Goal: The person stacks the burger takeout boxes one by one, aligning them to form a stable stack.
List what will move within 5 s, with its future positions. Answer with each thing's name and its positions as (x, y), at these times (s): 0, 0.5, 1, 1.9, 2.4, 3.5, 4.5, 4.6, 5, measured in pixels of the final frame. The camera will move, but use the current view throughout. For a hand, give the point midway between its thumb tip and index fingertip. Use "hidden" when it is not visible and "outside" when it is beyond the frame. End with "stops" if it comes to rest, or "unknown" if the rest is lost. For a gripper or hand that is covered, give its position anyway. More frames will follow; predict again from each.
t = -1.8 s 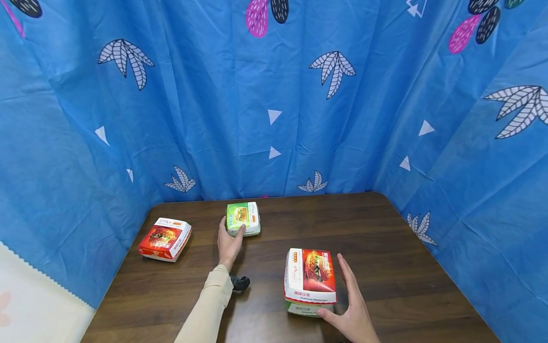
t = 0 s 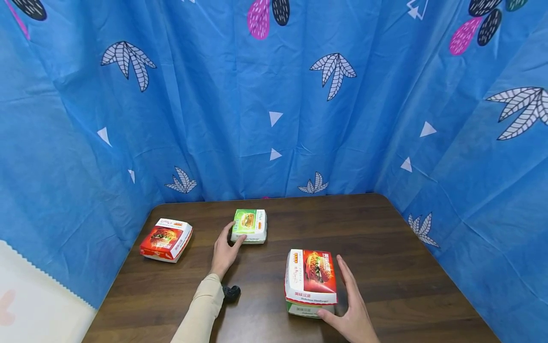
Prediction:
green and white burger box: (250, 225) (250, 225) (251, 226) (253, 223) (251, 223) (258, 212) (279, 222) (284, 225) (297, 236)
left hand: (238, 230) (241, 230) (243, 231) (240, 230) (240, 230) (244, 220) (265, 232) (268, 235) (281, 247)

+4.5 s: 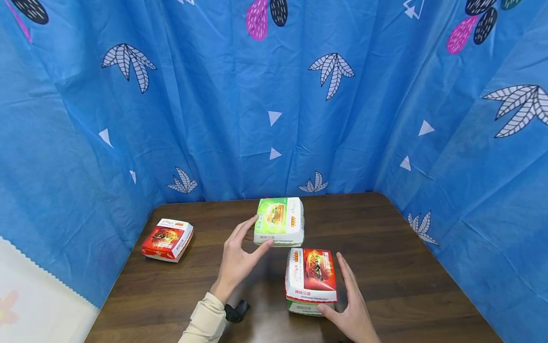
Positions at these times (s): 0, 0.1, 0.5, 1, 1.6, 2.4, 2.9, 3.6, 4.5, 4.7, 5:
green and white burger box: (279, 221) (283, 224) (296, 234) (310, 248) (318, 257) stops
left hand: (264, 230) (268, 233) (281, 246) (295, 259) (305, 269) (301, 269) (295, 267) (252, 252) (195, 249) (188, 248) (179, 250)

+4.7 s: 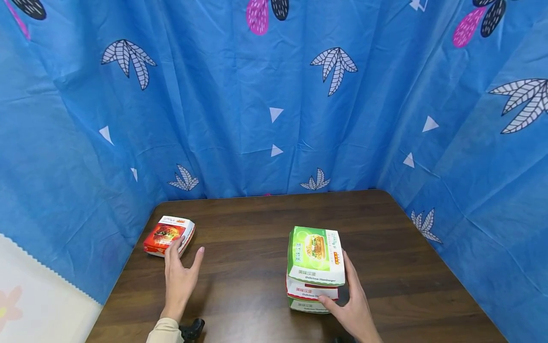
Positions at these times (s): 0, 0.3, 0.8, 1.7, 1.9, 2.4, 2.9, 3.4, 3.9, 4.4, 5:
red and white burger box: (169, 236) (169, 236) (169, 236) (170, 236) (170, 236) (172, 236) (172, 236) (177, 237) (180, 237) (182, 236) (186, 227)
left hand: (189, 246) (180, 248) (166, 248) (155, 248) (155, 247) (157, 245) (157, 246) (164, 246) (167, 248) (169, 246) (173, 236)

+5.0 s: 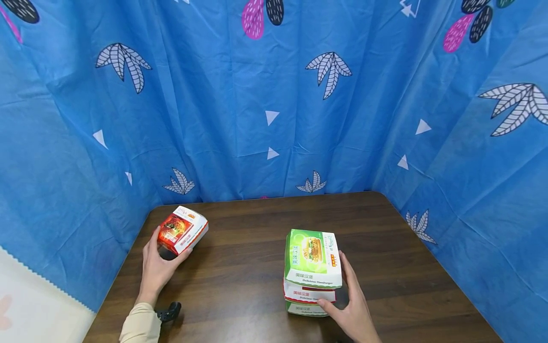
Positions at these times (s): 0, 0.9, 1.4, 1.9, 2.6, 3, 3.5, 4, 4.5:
red and white burger box: (182, 231) (202, 219) (217, 220) (235, 221) (263, 223) (284, 226) (302, 229) (315, 235) (315, 237)
left hand: (169, 241) (185, 228) (200, 231) (219, 232) (244, 232) (265, 235) (282, 239) (294, 242) (294, 243)

